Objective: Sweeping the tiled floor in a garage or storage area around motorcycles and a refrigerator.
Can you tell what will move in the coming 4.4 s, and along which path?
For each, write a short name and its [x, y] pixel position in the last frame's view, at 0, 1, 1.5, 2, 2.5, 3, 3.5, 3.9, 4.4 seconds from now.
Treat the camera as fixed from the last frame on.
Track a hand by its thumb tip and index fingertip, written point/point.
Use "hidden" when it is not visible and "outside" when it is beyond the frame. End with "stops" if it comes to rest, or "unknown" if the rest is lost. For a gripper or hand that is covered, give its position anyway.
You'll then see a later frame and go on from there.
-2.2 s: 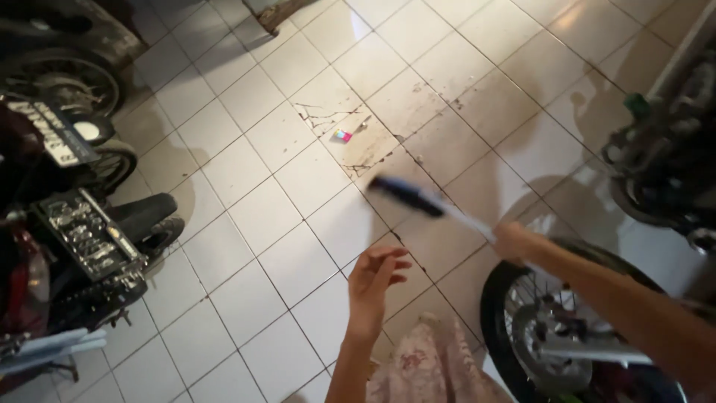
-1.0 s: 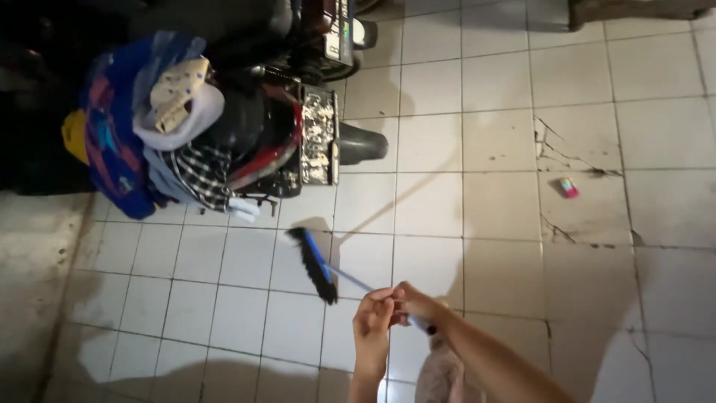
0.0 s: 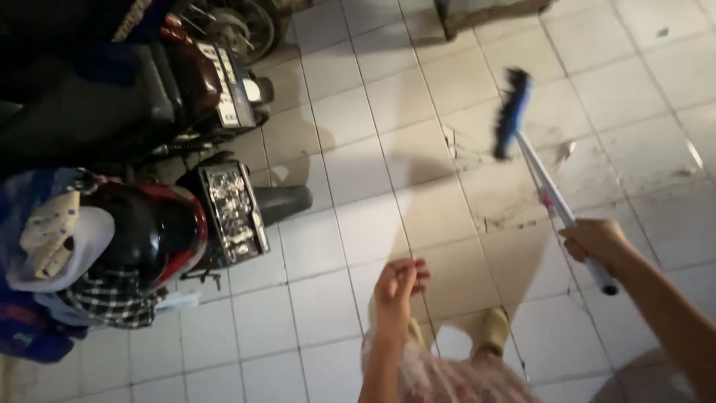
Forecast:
blue broom with black bristles and pale handle: [537, 170] [649, 210] [581, 285] outside outside outside [430, 215] [335, 192] [273, 150]
pile of dust and small debris: [663, 182] [663, 182] [663, 182] outside outside outside hidden hidden hidden
left hand: [411, 267]/[415, 258] [543, 259]/[549, 252] [658, 248]/[663, 242] [690, 265]/[695, 261] outside [683, 260]/[685, 257] [466, 245]/[461, 217] [356, 213]/[352, 196] [309, 185]/[302, 172]
right hand: [561, 229]/[570, 239] [665, 281]/[671, 286] [648, 345]/[633, 328] outside outside outside [504, 245]/[493, 240] [372, 199]/[374, 201] [303, 160]/[308, 161]

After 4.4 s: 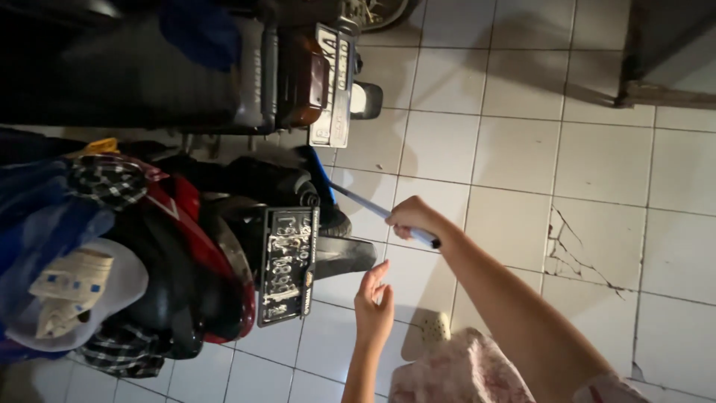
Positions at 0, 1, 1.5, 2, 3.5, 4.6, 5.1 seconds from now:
blue broom with black bristles and pale handle: [360, 200] [416, 216] [697, 267] [538, 277] outside [441, 160] [398, 61]
left hand: [391, 289]/[389, 265] [446, 294]/[450, 270] [528, 301]/[540, 279] [544, 302]/[558, 281] outside [466, 184]/[471, 159] [431, 120]/[434, 102]
right hand: [390, 226]/[396, 233] [451, 262]/[454, 274] [701, 320]/[713, 342] [588, 354]/[574, 340] outside [479, 188]/[487, 196] [427, 83]/[435, 90]

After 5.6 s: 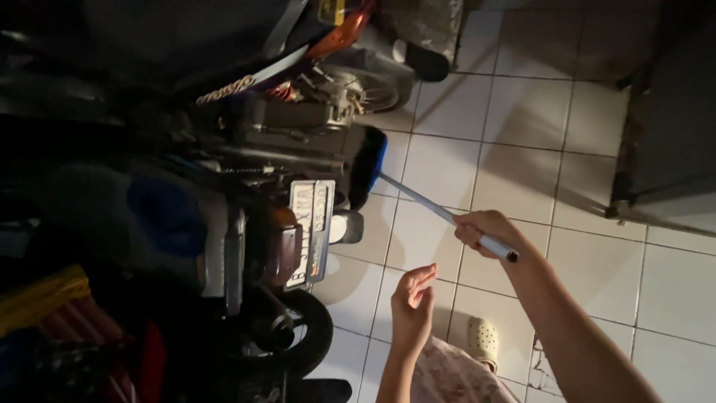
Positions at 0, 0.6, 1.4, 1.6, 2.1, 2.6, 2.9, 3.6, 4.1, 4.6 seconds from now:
blue broom with black bristles and pale handle: [416, 197] [536, 273] [642, 357] outside [522, 378] outside outside outside [524, 248] [551, 103]
left hand: [428, 289]/[430, 269] [514, 307]/[528, 287] [608, 363]/[627, 350] [656, 392]/[682, 381] [600, 378]/[624, 368] outside outside outside [596, 306]/[616, 297] [499, 167]/[515, 160]
right hand: [454, 217]/[463, 224] [546, 309]/[550, 325] outside outside outside outside outside outside [549, 325]/[541, 330] [544, 150]/[537, 150]

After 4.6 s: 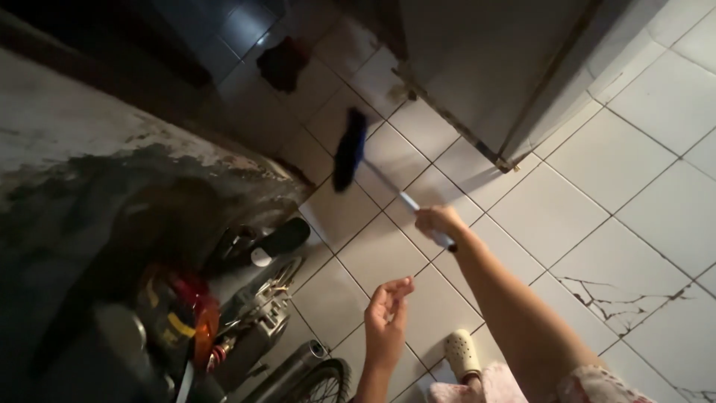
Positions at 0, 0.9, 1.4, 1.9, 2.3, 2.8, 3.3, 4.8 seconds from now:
blue broom with black bristles and pale handle: [388, 182] [558, 269] [715, 252] outside outside outside outside outside
left hand: [406, 300]/[409, 284] [525, 280]/[536, 260] [579, 264]/[594, 246] outside outside outside outside outside
right hand: [421, 212]/[417, 215] [603, 314]/[602, 320] outside outside outside outside outside outside

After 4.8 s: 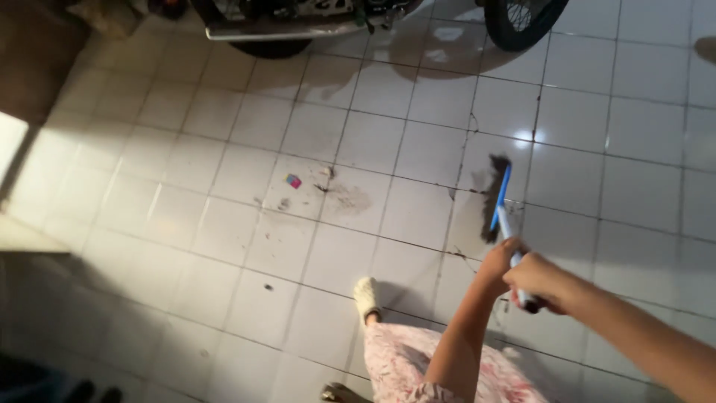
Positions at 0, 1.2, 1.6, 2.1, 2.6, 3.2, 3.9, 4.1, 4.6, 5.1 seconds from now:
blue broom with black bristles and pale handle: [506, 227] [450, 110] [452, 69] [303, 73] [203, 76] [365, 101] [242, 89] [298, 108] [198, 135] [349, 205]
pile of dust and small debris: [336, 195] [336, 195] [336, 195] [336, 195] [336, 195] [336, 195] [336, 195] [336, 195] [171, 136] [156, 142]
left hand: [525, 268]/[522, 251] [400, 145]/[403, 123] [316, 133]/[314, 117] [256, 122]/[252, 104] [222, 118]/[217, 94] [236, 122]/[239, 100] [271, 129]/[268, 126] [298, 145]/[298, 142] [236, 168]/[225, 168] [359, 262]/[357, 253]
right hand: [504, 278]/[507, 286] [458, 155]/[463, 161] [417, 104]/[420, 110] [292, 128]/[302, 122] [239, 114]/[244, 114] [346, 142]/[357, 144] [243, 143]/[251, 145] [280, 167]/[290, 171] [222, 181]/[225, 185] [327, 270]/[333, 279]

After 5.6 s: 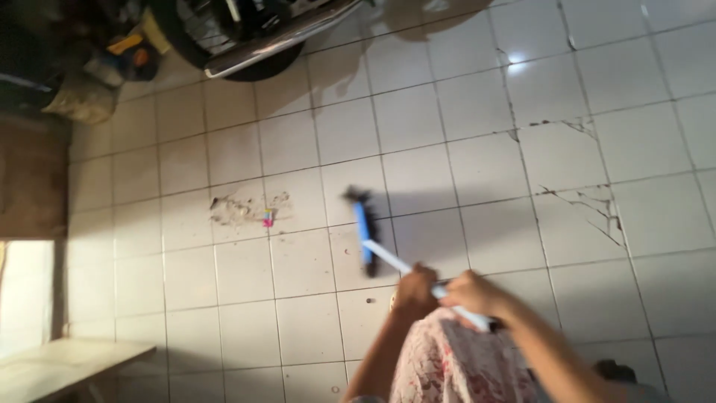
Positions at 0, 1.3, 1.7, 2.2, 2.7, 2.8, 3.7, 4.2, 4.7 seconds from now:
blue broom with black bristles and pale handle: [394, 261] [205, 206] [248, 110] [243, 109] [149, 134] [158, 117] [164, 142] [391, 3] outside
pile of dust and small debris: [246, 210] [120, 190] [21, 159] [21, 159] [21, 159] [21, 159] [21, 159] hidden hidden
left hand: [439, 289]/[436, 281] [257, 213]/[249, 213] [296, 112]/[288, 119] [234, 157]/[226, 138] [204, 139]/[195, 129] [215, 125]/[210, 130] [229, 159]/[221, 160] [438, 52]/[430, 52] outside
right hand: [443, 303]/[450, 311] [252, 225]/[260, 230] [283, 134]/[294, 138] [253, 162]/[259, 153] [204, 154]/[208, 150] [213, 153]/[219, 150] [201, 159]/[206, 166] [423, 43]/[428, 52] outside

